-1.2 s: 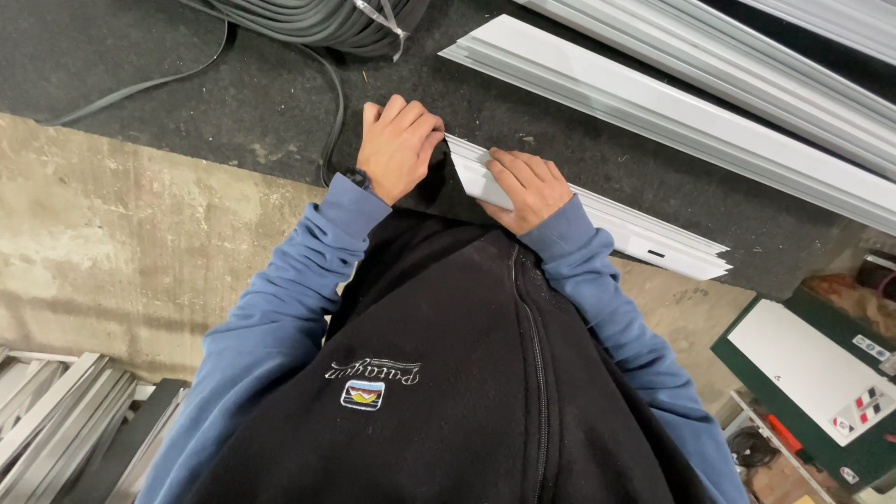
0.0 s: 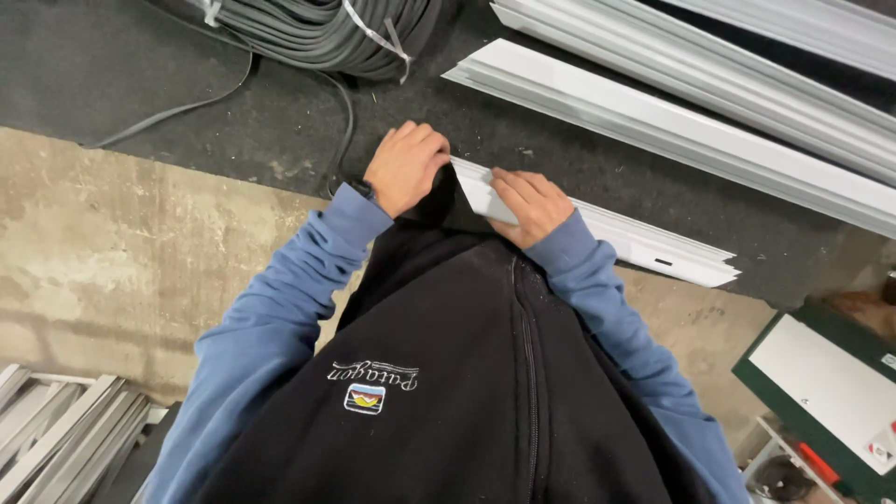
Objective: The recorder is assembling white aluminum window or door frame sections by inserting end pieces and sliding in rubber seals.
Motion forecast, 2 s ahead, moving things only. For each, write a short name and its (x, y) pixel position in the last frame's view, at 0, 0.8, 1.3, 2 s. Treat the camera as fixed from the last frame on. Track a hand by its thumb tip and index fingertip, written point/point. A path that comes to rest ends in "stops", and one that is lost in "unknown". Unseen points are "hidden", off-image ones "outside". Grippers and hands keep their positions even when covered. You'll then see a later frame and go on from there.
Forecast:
white aluminum frame profile with slot: (599, 227) (597, 231) (588, 236) (597, 245)
right hand: (492, 215)/(492, 178) (486, 220)/(490, 181) (484, 227)/(490, 187) (490, 239)/(499, 195)

